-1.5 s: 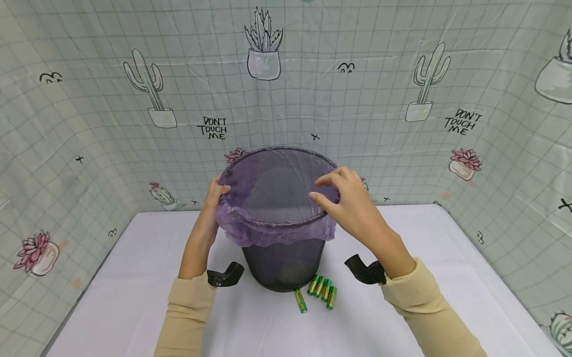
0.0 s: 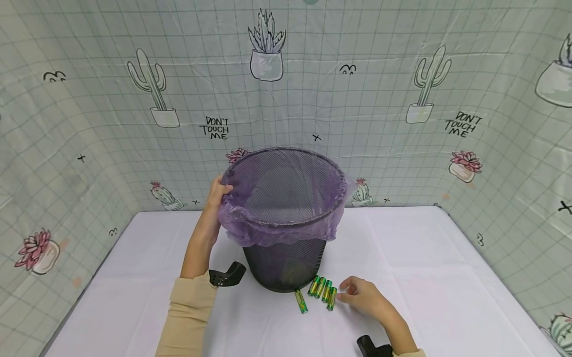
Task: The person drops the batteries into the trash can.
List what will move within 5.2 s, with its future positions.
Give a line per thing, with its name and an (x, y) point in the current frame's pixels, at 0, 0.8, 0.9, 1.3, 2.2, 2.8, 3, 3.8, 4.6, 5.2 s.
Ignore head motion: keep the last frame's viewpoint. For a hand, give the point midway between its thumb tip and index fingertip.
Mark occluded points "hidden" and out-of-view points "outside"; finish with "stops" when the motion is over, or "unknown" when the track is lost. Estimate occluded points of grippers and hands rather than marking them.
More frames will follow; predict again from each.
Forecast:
green and yellow battery: (332, 298) (332, 304) (332, 306) (331, 309) (332, 298) (340, 264) (342, 251) (334, 206) hidden hidden
right hand: (340, 289) (336, 295) (336, 298) (338, 302) (340, 292) (350, 260) (354, 247) (347, 209) (334, 202) (336, 203)

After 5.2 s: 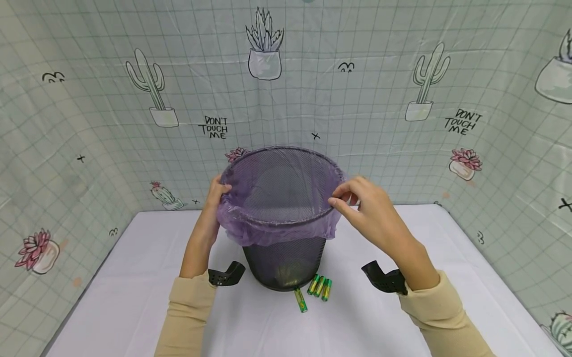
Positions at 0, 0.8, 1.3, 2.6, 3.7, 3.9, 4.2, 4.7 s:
green and yellow battery: (326, 290) (326, 290) (326, 290) (326, 290) (329, 286) (331, 283) (336, 276) (352, 250)
right hand: (334, 201) (346, 229) (345, 246) (333, 283) (333, 294) (337, 290) (344, 276) (358, 248)

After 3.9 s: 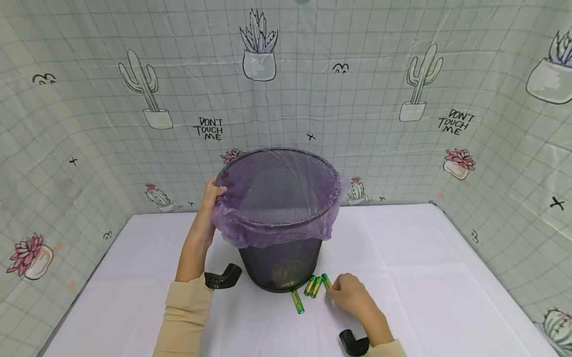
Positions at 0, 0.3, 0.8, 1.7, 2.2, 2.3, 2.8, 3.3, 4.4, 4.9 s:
green and yellow battery: (327, 284) (332, 277) (347, 251) (330, 197) (313, 199) (313, 200) hidden hidden hidden hidden
right hand: (334, 290) (340, 277) (353, 248) (339, 186) (317, 191) (317, 193) (320, 194) (329, 200) (328, 268) (319, 286)

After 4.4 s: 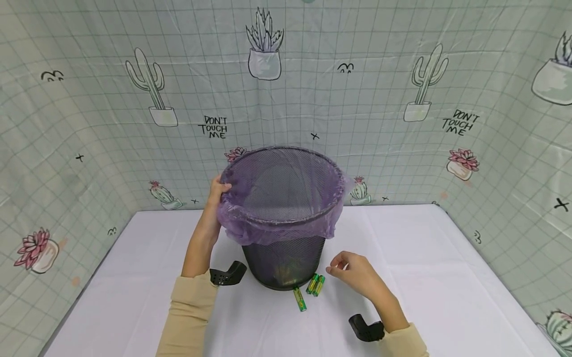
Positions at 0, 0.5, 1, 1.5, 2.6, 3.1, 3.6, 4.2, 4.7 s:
green and yellow battery: (319, 286) (319, 287) (323, 294) (326, 294) (330, 227) (324, 193) (323, 192) hidden hidden
right hand: (331, 267) (321, 284) (321, 296) (324, 288) (331, 221) (327, 189) (325, 188) (329, 185) (340, 195)

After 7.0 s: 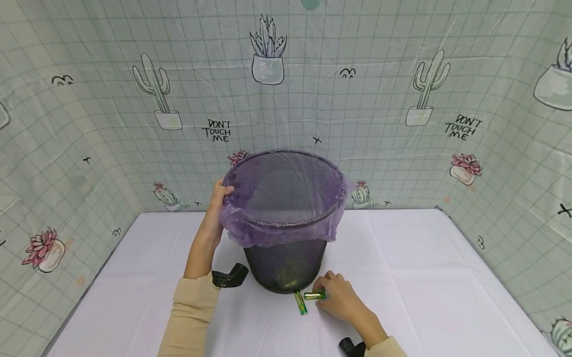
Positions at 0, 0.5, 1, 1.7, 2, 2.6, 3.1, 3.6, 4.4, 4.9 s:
green and yellow battery: (315, 296) (316, 295) (316, 283) (325, 237) (325, 204) hidden hidden hidden hidden hidden
right hand: (318, 297) (319, 297) (319, 285) (328, 241) (328, 210) (307, 201) (316, 207) (325, 245) (306, 304) (304, 311)

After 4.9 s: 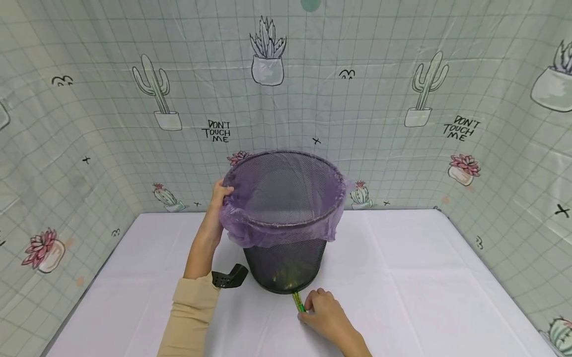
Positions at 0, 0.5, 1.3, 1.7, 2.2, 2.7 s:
green and yellow battery: (299, 303) (298, 304) (310, 271) (313, 241) (294, 208) (274, 210)
right hand: (304, 311) (308, 307) (319, 264) (319, 233) (298, 203) (275, 204)

